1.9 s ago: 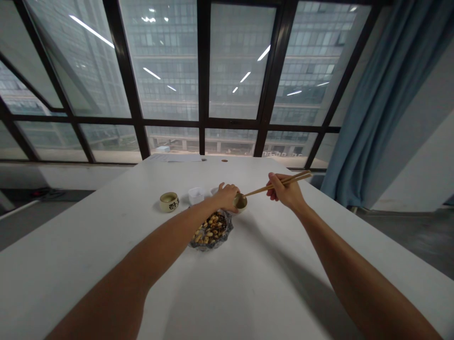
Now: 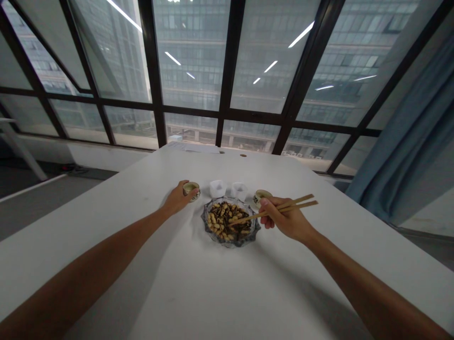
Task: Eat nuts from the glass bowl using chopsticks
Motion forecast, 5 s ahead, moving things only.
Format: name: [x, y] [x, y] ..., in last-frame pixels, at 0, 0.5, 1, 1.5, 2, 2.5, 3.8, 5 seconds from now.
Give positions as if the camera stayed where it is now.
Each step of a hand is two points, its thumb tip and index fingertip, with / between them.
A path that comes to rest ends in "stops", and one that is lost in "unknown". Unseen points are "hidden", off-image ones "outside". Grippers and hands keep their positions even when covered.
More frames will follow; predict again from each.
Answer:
pair of wooden chopsticks: [273, 212] [262, 215] [264, 216] [288, 201] [275, 207] [284, 198] [287, 207] [293, 191]
left hand: [197, 189]/[188, 182] [198, 189]/[189, 182] [198, 189]/[190, 182] [198, 189]/[190, 182] [198, 189]/[190, 183] [200, 196]/[191, 182] [199, 195]/[189, 182] [218, 193]/[223, 175]
right hand: [259, 200]/[260, 217] [251, 203]/[254, 221] [254, 201]/[255, 220] [274, 185]/[270, 203] [261, 195]/[263, 210] [279, 182]/[273, 197] [278, 193]/[269, 206] [298, 173]/[284, 189]

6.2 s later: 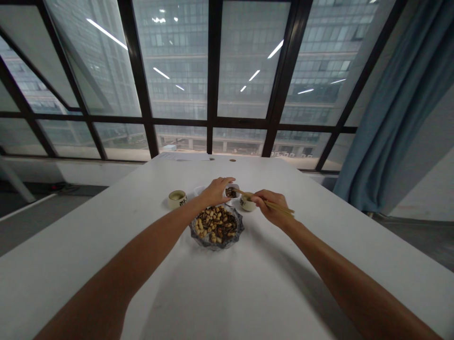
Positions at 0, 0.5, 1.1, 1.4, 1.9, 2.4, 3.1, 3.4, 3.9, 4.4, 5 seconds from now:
pair of wooden chopsticks: [265, 202] [262, 204] [258, 200] [246, 212] [252, 209] [249, 210] [243, 216] [241, 219] [240, 218] [249, 211] [252, 217]
left hand: [230, 199]/[236, 181] [228, 198]/[227, 183] [193, 190]/[191, 187] [184, 195]/[180, 188] [186, 196]/[180, 189] [186, 196]/[180, 189] [185, 196]/[180, 189] [186, 196]/[180, 189] [186, 196]/[180, 189] [187, 197]/[180, 188] [189, 204]/[182, 189]
right hand: [252, 196]/[251, 201] [251, 186]/[254, 208] [247, 190]/[247, 203] [231, 207]/[236, 218] [238, 201]/[240, 213] [236, 203]/[239, 214] [229, 213]/[234, 220] [228, 216]/[232, 222] [228, 213]/[233, 223] [236, 201]/[240, 214] [240, 211]/[243, 217]

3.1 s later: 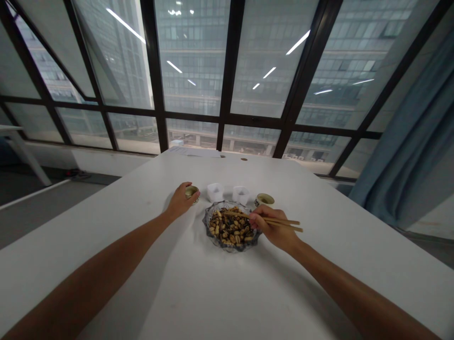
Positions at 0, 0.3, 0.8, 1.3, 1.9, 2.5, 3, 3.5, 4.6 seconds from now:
pair of wooden chopsticks: [261, 219] [258, 222] [258, 221] [269, 214] [273, 221] [279, 206] [283, 201] [285, 199] [267, 211]
left hand: [197, 192]/[192, 184] [198, 193]/[192, 184] [198, 192]/[192, 184] [199, 193]/[191, 184] [201, 201]/[194, 185] [201, 197]/[189, 182] [211, 194]/[206, 178] [214, 196]/[221, 177] [215, 196]/[213, 181]
right hand: [247, 214]/[251, 221] [245, 217]/[248, 224] [246, 214]/[250, 224] [256, 202]/[257, 216] [260, 213]/[261, 220] [271, 194]/[269, 207] [281, 186]/[277, 199] [285, 185]/[280, 197] [253, 197]/[264, 213]

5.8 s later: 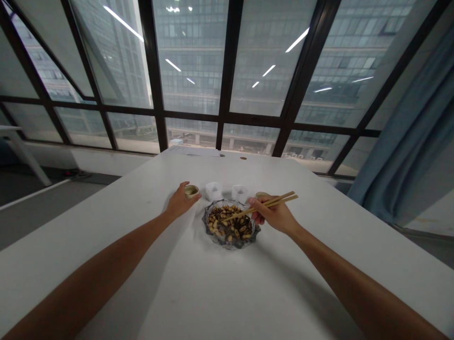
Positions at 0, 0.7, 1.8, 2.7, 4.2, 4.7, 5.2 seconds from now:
pair of wooden chopsticks: [261, 207] [276, 202] [266, 205] [271, 200] [281, 195] [282, 203] [270, 201]
left hand: [199, 195]/[189, 183] [199, 195]/[189, 183] [200, 195]/[189, 183] [201, 198]/[192, 183] [240, 197]/[247, 177] [241, 196]/[239, 180] [207, 186]/[205, 181]
right hand: [246, 200]/[252, 212] [259, 189]/[257, 206] [251, 195]/[252, 210] [263, 187]/[260, 202] [268, 185]/[269, 195] [270, 183]/[274, 207] [258, 191]/[258, 205]

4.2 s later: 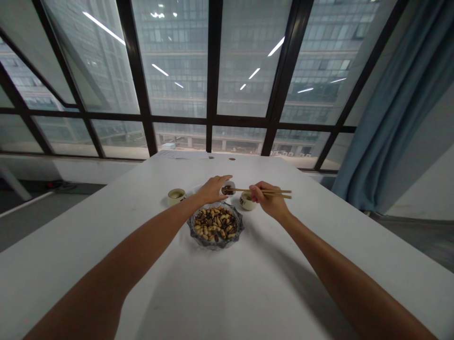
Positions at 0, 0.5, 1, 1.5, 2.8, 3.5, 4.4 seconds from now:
pair of wooden chopsticks: [262, 193] [260, 200] [250, 199] [253, 205] [256, 200] [259, 192] [263, 192]
left hand: [227, 198]/[233, 178] [228, 197]/[226, 181] [193, 189]/[192, 184] [183, 195]/[174, 185] [187, 199]/[177, 189] [187, 199]/[177, 189] [186, 203]/[178, 187]
right hand: [249, 185]/[252, 194] [247, 182]/[254, 205] [238, 190]/[241, 204] [235, 202]/[247, 215] [238, 198]/[247, 207] [246, 181]/[251, 197] [247, 181]/[250, 197]

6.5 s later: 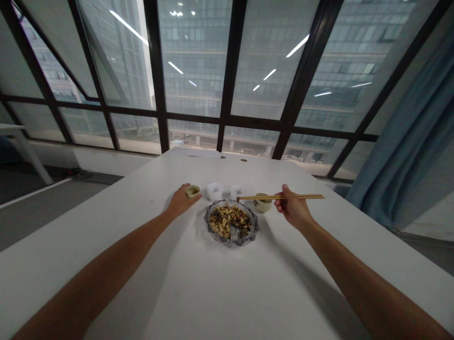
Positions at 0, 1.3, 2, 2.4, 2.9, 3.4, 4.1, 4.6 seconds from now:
pair of wooden chopsticks: [281, 197] [288, 194] [319, 185] [316, 187] [317, 186] [301, 192] [276, 208] [272, 205]
small white cup: [237, 193] [237, 193] [237, 193] [237, 193] [241, 191] [246, 189] [240, 192] [240, 192]
left hand: [200, 195]/[191, 184] [214, 193]/[212, 177] [262, 210]/[263, 192] [260, 216]/[266, 198] [247, 201]/[245, 183] [241, 199]/[251, 178] [241, 195]/[239, 181] [203, 193]/[199, 182]
right hand: [281, 182]/[277, 195] [289, 179]/[279, 192] [312, 168]/[303, 184] [306, 171]/[300, 188] [311, 170]/[300, 187] [297, 176]/[285, 189] [261, 192]/[268, 212] [257, 195]/[260, 209]

